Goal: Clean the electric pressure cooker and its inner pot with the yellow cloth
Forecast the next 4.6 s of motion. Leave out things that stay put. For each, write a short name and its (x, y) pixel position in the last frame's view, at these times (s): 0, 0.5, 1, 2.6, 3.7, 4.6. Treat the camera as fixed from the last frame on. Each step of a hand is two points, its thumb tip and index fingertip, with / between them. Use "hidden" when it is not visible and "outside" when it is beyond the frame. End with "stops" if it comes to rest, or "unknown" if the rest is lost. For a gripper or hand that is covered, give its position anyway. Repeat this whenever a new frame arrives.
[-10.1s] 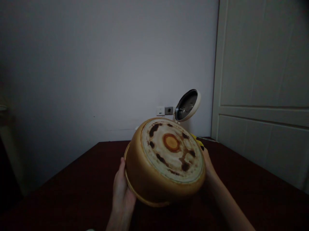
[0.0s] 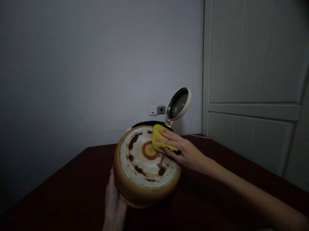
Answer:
gold inner pot: (147, 166) (144, 165) (144, 164) (161, 176) (162, 180) hidden
yellow cleaning cloth: (162, 139) (157, 147) (158, 159) (204, 169) (204, 169) (197, 169)
left hand: (119, 170)/(121, 162) (120, 169)/(123, 161) (121, 167)/(124, 158) (132, 149)/(129, 159) (152, 198)/(142, 192) unknown
right hand: (163, 150)/(155, 141) (159, 161)/(149, 151) (162, 176)/(150, 166) (185, 140)/(173, 153) (192, 187)/(179, 153) (195, 175)/(191, 162)

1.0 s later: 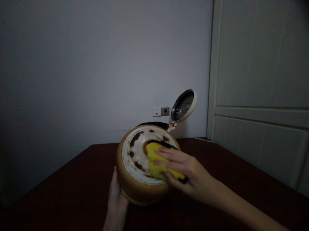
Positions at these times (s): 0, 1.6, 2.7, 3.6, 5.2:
gold inner pot: (147, 165) (164, 179) (165, 182) hidden (159, 184)
yellow cleaning cloth: (162, 161) (208, 175) (208, 175) (201, 174) (136, 181)
left hand: (124, 166)/(128, 158) (137, 150)/(134, 159) (154, 200)/(144, 193) unknown
right hand: (166, 178)/(154, 167) (190, 144)/(177, 156) (196, 193)/(182, 156) (199, 180)/(195, 167) (140, 188)/(134, 182)

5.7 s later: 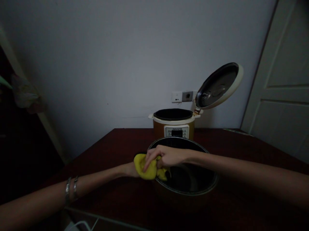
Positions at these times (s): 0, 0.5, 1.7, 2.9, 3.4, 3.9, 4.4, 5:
gold inner pot: (182, 174) (183, 174) (179, 172) (180, 174) (181, 137) (174, 82) (173, 96) (172, 103)
yellow cleaning cloth: (150, 167) (144, 164) (212, 147) hidden (228, 172) stops
right hand: (160, 167)/(147, 174) (156, 158)/(141, 165) (202, 144)/(199, 142) (205, 156)/(199, 152) (221, 110)/(223, 113) (205, 58)/(212, 54) (190, 84)/(195, 81) (189, 92)/(191, 92)

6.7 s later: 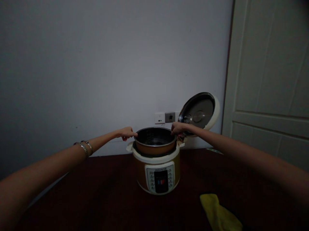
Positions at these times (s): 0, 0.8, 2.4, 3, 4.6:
left hand: (138, 137)/(132, 138) (138, 141)/(132, 141) (146, 146)/(136, 135) (136, 139)/(128, 134) (129, 140)/(133, 144)
right hand: (172, 136)/(174, 136) (170, 137)/(171, 136) (171, 140)/(171, 135) (188, 138)/(185, 129) (200, 111)/(195, 113)

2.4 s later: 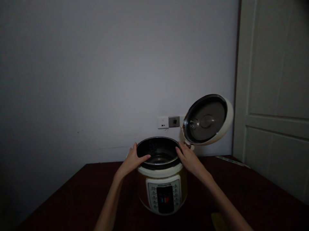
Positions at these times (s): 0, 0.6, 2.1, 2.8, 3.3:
white hinged pressure cooker lid: (208, 120) (208, 120) (202, 118) (184, 119) (168, 127)
left hand: (148, 155)/(138, 142) (137, 147)/(129, 141) (130, 147)/(134, 151) stops
right hand: (176, 148)/(175, 142) (196, 149)/(192, 138) (208, 116)/(203, 117) (191, 108)/(189, 113) (171, 111)/(170, 114)

